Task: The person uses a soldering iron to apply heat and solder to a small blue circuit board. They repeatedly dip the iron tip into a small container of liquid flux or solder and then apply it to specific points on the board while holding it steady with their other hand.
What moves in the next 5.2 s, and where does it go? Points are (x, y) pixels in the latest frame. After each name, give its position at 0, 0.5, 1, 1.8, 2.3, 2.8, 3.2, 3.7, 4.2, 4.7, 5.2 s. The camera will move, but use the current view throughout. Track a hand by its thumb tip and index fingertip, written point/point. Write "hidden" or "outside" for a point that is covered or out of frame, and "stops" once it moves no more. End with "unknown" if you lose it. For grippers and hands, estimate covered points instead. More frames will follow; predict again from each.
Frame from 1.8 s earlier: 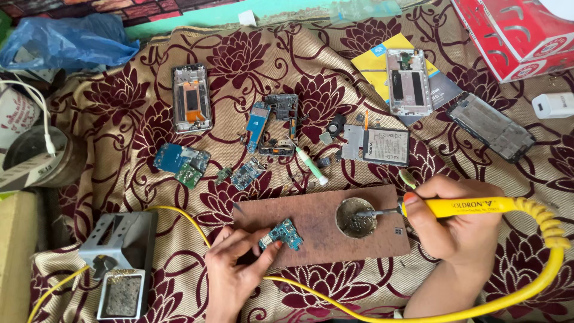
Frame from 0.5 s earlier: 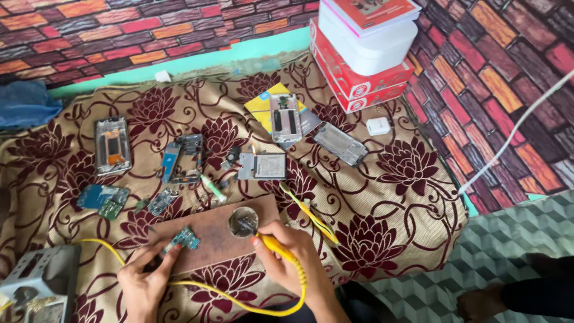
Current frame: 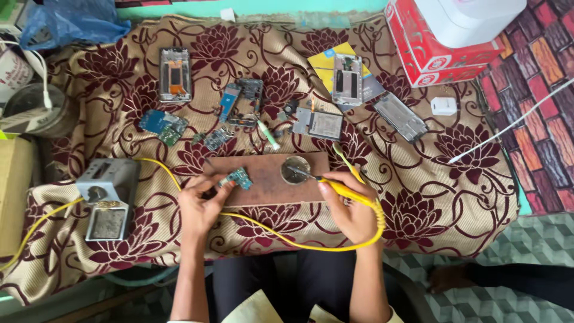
right hand: (321, 185)/(324, 175) (321, 183)/(322, 173) (325, 183)/(325, 174) (326, 186)/(325, 178) (327, 184)/(326, 175) (326, 186)/(327, 177) (328, 191)/(327, 183) (326, 188)/(326, 178) (327, 188)/(328, 178) (364, 180)/(349, 180) (354, 189)/(341, 191)

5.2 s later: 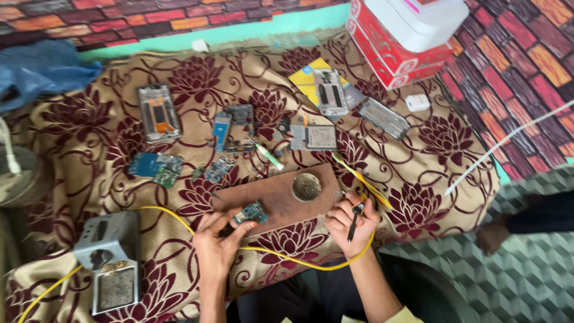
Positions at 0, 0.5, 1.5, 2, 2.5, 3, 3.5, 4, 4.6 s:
yellow soldering iron: (359, 208) (368, 215) (495, 276) (559, 270) (407, 209) (350, 230) (346, 224) (330, 237) (330, 230)
small blue circuit board: (251, 214) (252, 215) (247, 213) (247, 216) (247, 214) (242, 213) (240, 213) (238, 216) (237, 217)
left hand: (254, 225)/(239, 208) (255, 226)/(239, 208) (245, 222)/(234, 208) (246, 224)/(235, 211) (247, 224)/(235, 209) (245, 225)/(231, 208) (242, 224)/(230, 208) (241, 225)/(229, 210) (234, 229)/(227, 215)
right hand: (374, 196)/(362, 202) (381, 206)/(372, 214) (480, 260)/(500, 268) (518, 228)/(536, 260) (409, 233)/(393, 216) (340, 225)/(334, 232) (335, 219)/(325, 226) (326, 239)/(316, 217) (319, 230)/(321, 217)

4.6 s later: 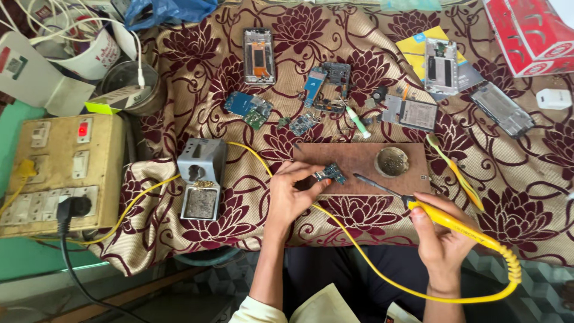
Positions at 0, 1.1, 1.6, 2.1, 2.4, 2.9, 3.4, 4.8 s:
yellow soldering iron: (432, 213) (365, 176) (438, 214) (424, 215) (421, 214) (410, 203) (418, 203) (465, 208)
right hand: (419, 209)/(424, 197) (369, 183)/(374, 177) (427, 210)/(431, 201) (412, 209)/(417, 201) (406, 208)/(411, 201) (394, 197)/(399, 192) (399, 192)/(405, 188) (450, 194)/(455, 194)

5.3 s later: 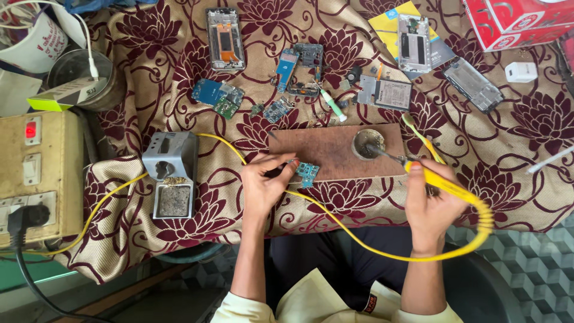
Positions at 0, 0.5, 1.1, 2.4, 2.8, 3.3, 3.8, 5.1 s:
yellow soldering iron: (430, 178) (382, 192) (383, 195) (369, 200) (369, 198) (375, 196) stops
small blue circuit board: (306, 172) (300, 163) (303, 152) (308, 159) stops
left hand: (294, 164)/(293, 154) (281, 152)/(277, 146) (287, 155)/(272, 146) (294, 162)/(287, 165) (294, 162)/(286, 166) (293, 164)/(286, 167) stops
right hand: (418, 166)/(423, 163) (369, 183)/(372, 175) (367, 184)/(369, 178) (354, 187)/(358, 181) (353, 186)/(357, 181) (358, 184)/(362, 179) stops

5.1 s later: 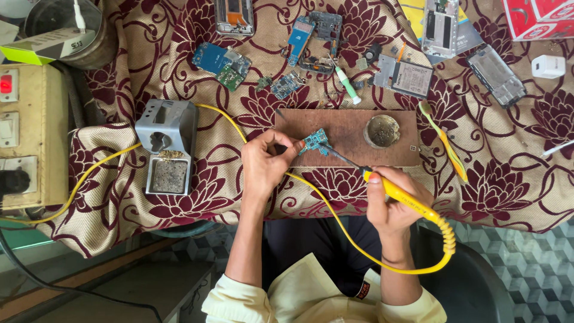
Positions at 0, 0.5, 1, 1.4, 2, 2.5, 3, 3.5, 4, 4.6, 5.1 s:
yellow soldering iron: (389, 188) (384, 189) (442, 174) (397, 195) (380, 193) (378, 192) (380, 188) (385, 187) (389, 188) (446, 171) (453, 174)
left hand: (299, 145)/(291, 149) (299, 144)/(292, 148) (294, 147)/(294, 142) (298, 145)/(293, 143) (297, 146)/(292, 146) (296, 147)/(292, 146) (295, 147)/(291, 146) (294, 147)/(291, 146) (296, 151)/(293, 137) (295, 146)/(291, 138) (294, 145)/(291, 145)
right hand: (374, 174)/(378, 168) (371, 176)/(375, 171) (432, 160)/(434, 160) (388, 182)/(394, 174) (367, 181)/(372, 172) (365, 180)/(371, 171) (364, 174)/(371, 171) (367, 173)/(375, 169) (377, 174)/(382, 168) (435, 155)/(440, 154) (439, 158)/(442, 157)

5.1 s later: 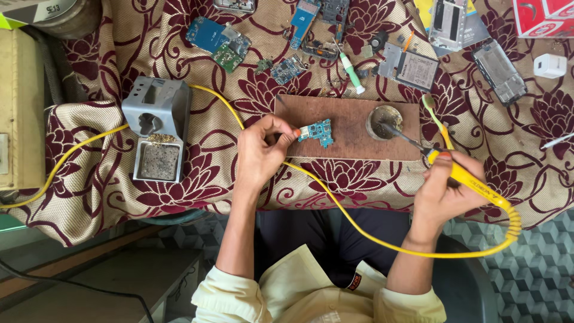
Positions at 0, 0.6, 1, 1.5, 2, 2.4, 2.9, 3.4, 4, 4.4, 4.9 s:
yellow soldering iron: (456, 171) (447, 169) (442, 188) (372, 186) (371, 187) (370, 189) (368, 190) (366, 193) (365, 196) (375, 193) (380, 191)
left hand: (295, 133)/(291, 133) (292, 134)/(291, 134) (299, 135)/(290, 137) (295, 136)/(288, 137) (295, 136)/(288, 138) (295, 136)/(287, 139) (295, 136)/(287, 138) (295, 136)/(286, 138) (295, 136)/(283, 142) stops
right hand: (443, 154)/(446, 154) (438, 154)/(442, 151) (427, 170)/(432, 165) (361, 172)/(366, 162) (361, 173)/(367, 163) (359, 175)/(365, 165) (358, 175)/(364, 165) (357, 177)/(361, 169) (354, 180)/(359, 171) (364, 177)/(368, 169) (368, 176)/(373, 167)

